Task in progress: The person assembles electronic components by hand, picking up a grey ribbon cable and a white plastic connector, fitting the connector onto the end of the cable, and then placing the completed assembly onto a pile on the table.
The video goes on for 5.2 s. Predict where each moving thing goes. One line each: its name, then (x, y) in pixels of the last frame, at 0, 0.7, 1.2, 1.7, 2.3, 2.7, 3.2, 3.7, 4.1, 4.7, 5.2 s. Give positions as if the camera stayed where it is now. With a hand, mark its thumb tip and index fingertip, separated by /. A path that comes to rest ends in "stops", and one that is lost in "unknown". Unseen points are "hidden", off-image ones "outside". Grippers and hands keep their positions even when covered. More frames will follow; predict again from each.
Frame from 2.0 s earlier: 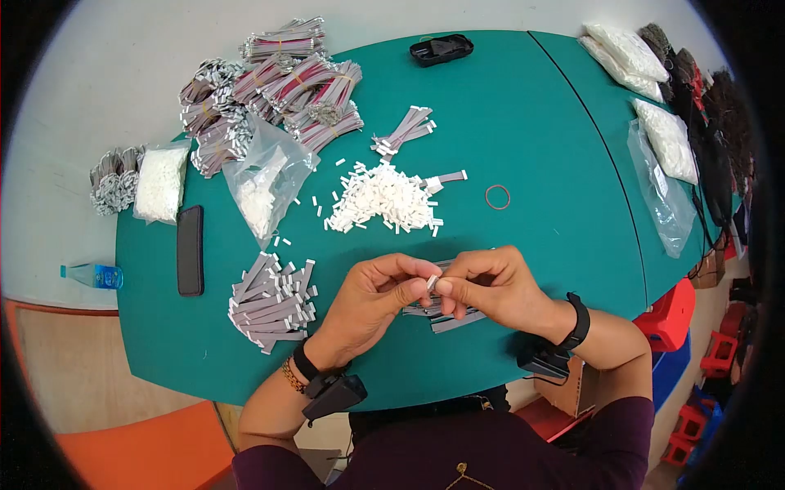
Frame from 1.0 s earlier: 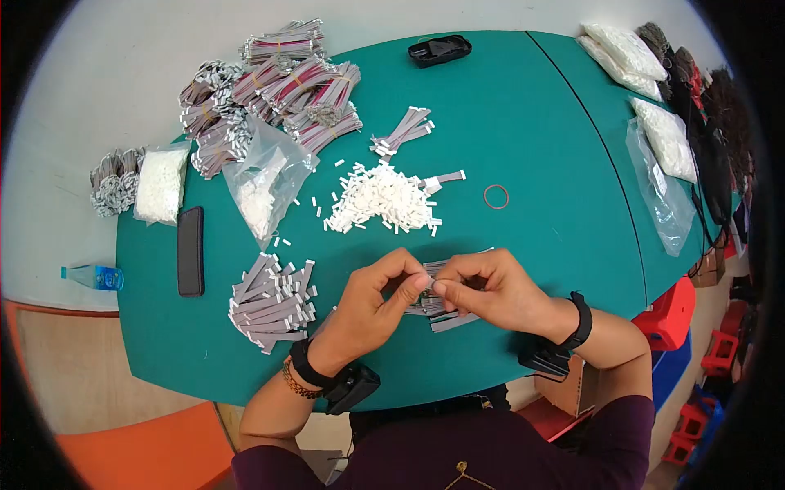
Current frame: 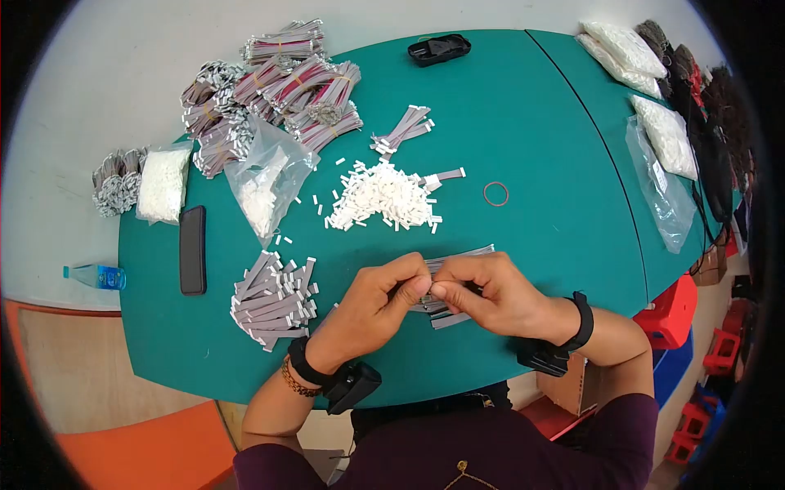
grey ribbon cable: (432, 287) (433, 290) (433, 287) (435, 284) (436, 286) (434, 287) (294, 287) (274, 293) hidden hidden hidden
left hand: (429, 281)/(416, 294) (429, 284)/(419, 300) (429, 281)/(420, 296) (429, 278)/(420, 295) (433, 279)/(420, 296) (425, 275)/(414, 291) (257, 288)/(255, 311) (247, 286)/(235, 303) (410, 283)/(399, 284) (415, 260)/(413, 258) (429, 280)/(425, 267)
right hand: (437, 289)/(451, 299) (442, 293)/(455, 298) (438, 289)/(450, 305) (437, 291)/(453, 307) (436, 293)/(448, 308) (442, 295)/(458, 308) (465, 279)/(466, 270) (463, 270)/(466, 259) (463, 267)/(466, 260) (465, 262)/(463, 256) (455, 270)/(459, 277)

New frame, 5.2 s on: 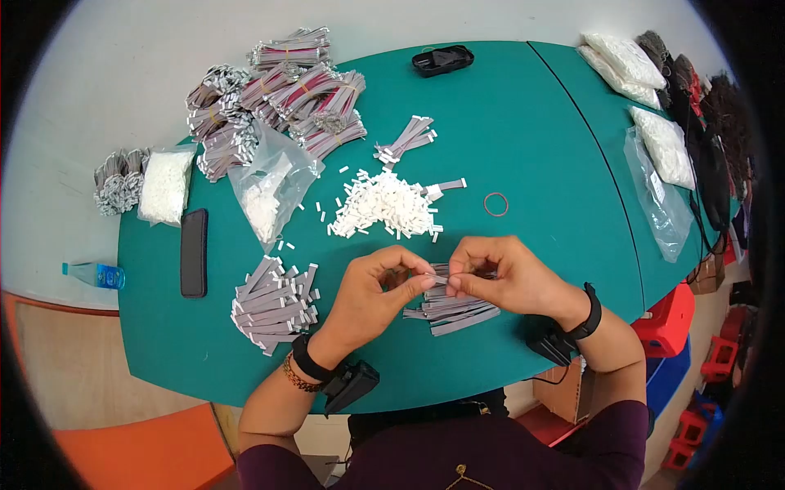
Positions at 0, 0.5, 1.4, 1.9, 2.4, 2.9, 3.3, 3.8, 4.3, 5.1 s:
grey ribbon cable: (446, 281) (464, 292) (439, 268) (441, 272) stops
left hand: (431, 287)/(426, 275) (432, 286)/(433, 266) (429, 275)/(434, 264) (431, 276)/(438, 265) (432, 276)/(437, 268) (431, 280)/(438, 270) (431, 279)/(438, 267) (431, 279)/(438, 271) (435, 284)/(442, 263) (432, 281)/(435, 278)
right hand: (455, 278)/(459, 285) (451, 276)/(446, 291) (447, 275)/(437, 283) (445, 282)/(435, 287) (444, 283)/(438, 286) (448, 281)/(439, 294) (446, 279)/(439, 294) (443, 286)/(437, 296) (449, 277)/(442, 290) (441, 286)/(435, 294)

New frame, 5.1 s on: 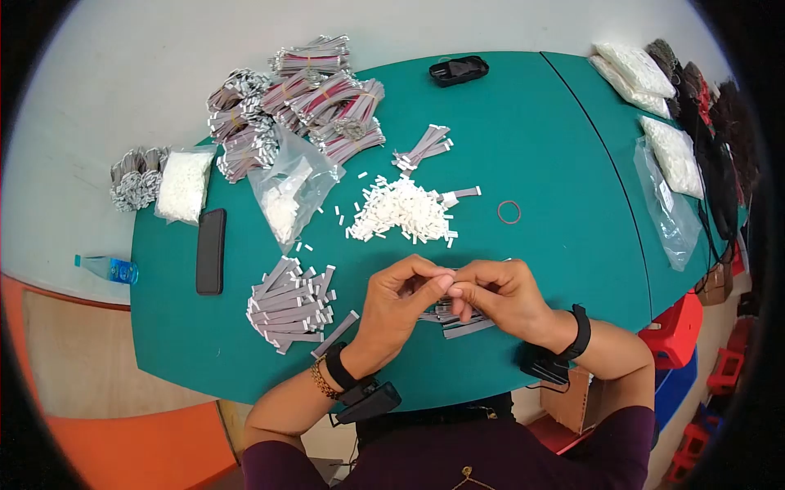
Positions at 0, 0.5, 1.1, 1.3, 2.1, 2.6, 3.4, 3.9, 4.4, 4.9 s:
white plastic connector: hidden hidden (398, 241) (422, 257) (446, 282) (446, 285) (447, 288) stops
left hand: (447, 283)/(450, 280) (401, 255)/(402, 247) (392, 245)/(391, 241) (417, 260)/(419, 256) (440, 283)/(447, 274) (441, 285)/(448, 276) unknown

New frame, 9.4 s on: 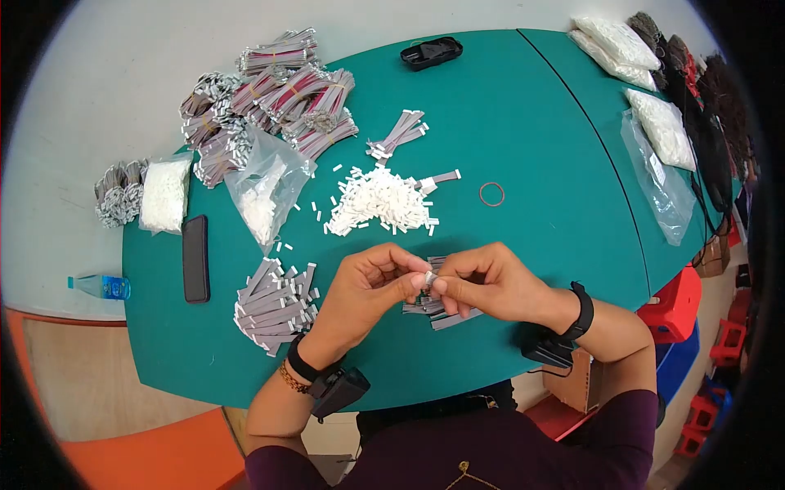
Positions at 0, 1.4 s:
left hand: (422, 276)/(427, 271) (431, 275)/(423, 293)

